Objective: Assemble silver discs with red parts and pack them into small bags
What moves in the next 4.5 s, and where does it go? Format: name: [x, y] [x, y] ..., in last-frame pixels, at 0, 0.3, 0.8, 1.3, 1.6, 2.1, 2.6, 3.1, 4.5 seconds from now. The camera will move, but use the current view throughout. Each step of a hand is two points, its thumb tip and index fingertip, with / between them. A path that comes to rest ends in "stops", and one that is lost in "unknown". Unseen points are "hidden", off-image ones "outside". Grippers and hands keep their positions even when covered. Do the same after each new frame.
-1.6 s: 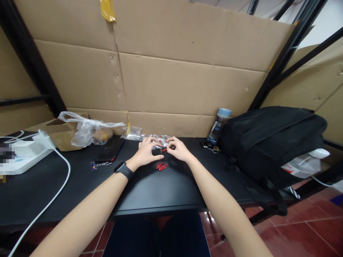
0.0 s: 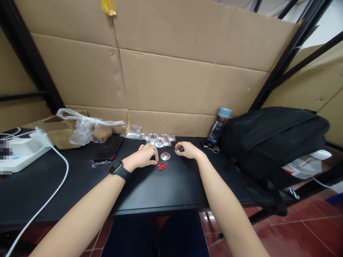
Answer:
silver disc: [178, 150] [179, 148] [172, 143] [164, 143] [163, 143] [163, 144] [162, 144] [162, 145] [157, 157]
small red part: hidden hidden [160, 147] [159, 143] [159, 144] [159, 144] [160, 145] [161, 145] [157, 155]
left hand: [156, 163]/[156, 162] [157, 161]/[156, 162] [160, 148]/[159, 150] [160, 144]/[160, 142] [161, 144]/[161, 144] [159, 144]/[160, 145] [160, 145]/[161, 145] [162, 145]/[161, 146] [157, 154]/[156, 156]
right hand: [179, 155]/[176, 149] [179, 153]/[176, 146] [169, 150]/[169, 139] [163, 150]/[165, 139] [163, 150]/[165, 139] [162, 151]/[164, 141] [162, 150]/[163, 147] [163, 146]/[163, 149] [175, 153]/[172, 149]

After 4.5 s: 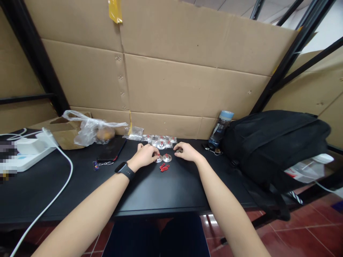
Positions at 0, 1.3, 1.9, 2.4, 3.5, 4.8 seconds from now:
silver disc: [167, 158] [167, 158] [166, 158] [167, 150] [168, 146] hidden
silver disc: [159, 158] [158, 158] [159, 159] [160, 151] [157, 147] hidden
small clear zip bag: [137, 133] [153, 131] [139, 144] stops
left hand: [158, 156]/[158, 158] [153, 148]/[157, 140] [159, 157]/[160, 160] [158, 150]/[161, 148] [163, 147]/[163, 143] [151, 152]/[163, 146]
right hand: [176, 155]/[174, 151] [169, 158]/[165, 152] [167, 159]/[165, 158] [170, 151]/[169, 152] [170, 142]/[168, 138] [163, 152]/[159, 148]

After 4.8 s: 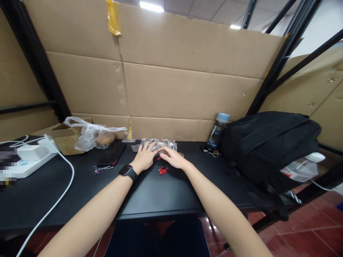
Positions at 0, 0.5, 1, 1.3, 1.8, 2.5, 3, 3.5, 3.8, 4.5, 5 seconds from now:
silver disc: hidden [168, 149] [171, 149] [172, 153] [172, 155] [172, 156] [172, 156] [169, 154] [170, 154] [168, 152] [167, 151]
left hand: [151, 156]/[162, 149] [155, 160]/[165, 161] [160, 162]/[167, 162] [158, 162]/[166, 162] [156, 163]/[166, 164] [156, 164]/[168, 164] [156, 163]/[169, 164] [155, 164]/[169, 165] [155, 164]/[169, 166] [153, 165]/[167, 167] [151, 161]/[163, 162]
right hand: [161, 155]/[158, 151] [166, 150]/[164, 147] [168, 152]/[167, 147] [170, 161]/[169, 153] [169, 165]/[169, 156] [171, 164]/[170, 155] [172, 163]/[171, 157] [170, 161]/[167, 154] [170, 160]/[167, 153] [166, 157]/[165, 148] [165, 155]/[164, 147]

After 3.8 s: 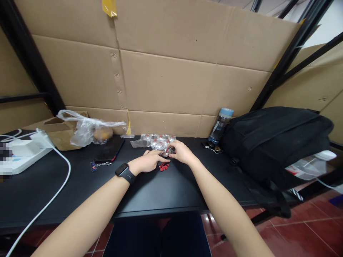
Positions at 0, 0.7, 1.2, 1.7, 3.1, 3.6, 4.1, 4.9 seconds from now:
left hand: [156, 161]/[170, 162] [153, 161]/[168, 164] [151, 157]/[163, 158] [160, 153]/[161, 153] [159, 152]/[163, 152] [160, 156]/[163, 154] [159, 151]/[161, 151] [156, 149]/[157, 144]
right hand: [170, 157]/[168, 149] [167, 153]/[166, 144] [166, 151]/[165, 143] [171, 157]/[170, 156] [175, 154]/[169, 152] [171, 155]/[168, 152] [170, 148]/[169, 152] [172, 150]/[169, 144]

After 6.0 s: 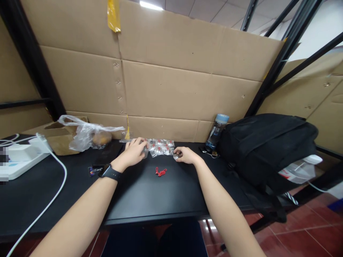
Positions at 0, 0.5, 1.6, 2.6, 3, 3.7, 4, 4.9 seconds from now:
silver disc: [177, 155] [176, 156] [168, 149] [164, 148] [162, 147] [162, 148] [163, 149] [161, 157]
small clear zip bag: [145, 151] [136, 153] stops
small red part: hidden hidden [159, 149] [159, 148] [158, 148] [160, 148] [161, 149] [163, 156]
left hand: [144, 154]/[148, 151] [158, 168]/[154, 170] [158, 151]/[159, 153] [159, 149]/[161, 150] [160, 149]/[160, 149] [160, 149]/[161, 150] [161, 150]/[162, 150] [162, 162]/[164, 155]
right hand: [177, 161]/[174, 154] [177, 163]/[173, 156] [168, 155]/[168, 147] [164, 155]/[165, 146] [163, 155]/[165, 146] [163, 154]/[165, 150] [164, 153]/[164, 152] [166, 155]/[166, 155]

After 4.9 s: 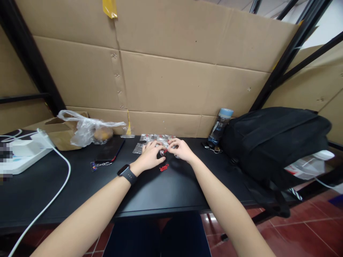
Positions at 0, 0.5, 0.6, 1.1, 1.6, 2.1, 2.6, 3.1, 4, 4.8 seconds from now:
silver disc: hidden hidden [178, 153] [179, 151] [179, 151] [174, 143] [167, 144] stops
small red part: hidden hidden hidden hidden [163, 163] [162, 153] [163, 146] stops
left hand: [164, 157]/[166, 150] [166, 162]/[164, 163] [166, 164]/[165, 165] [163, 163]/[161, 164] [164, 163]/[162, 164] [163, 155]/[163, 156] [163, 145]/[163, 145] stops
right hand: [168, 150]/[168, 150] [172, 156]/[171, 154] [175, 159]/[173, 153] [179, 158]/[175, 154] [180, 158]/[176, 153] [174, 150]/[173, 141] [170, 149]/[169, 139] [168, 151]/[167, 142] stops

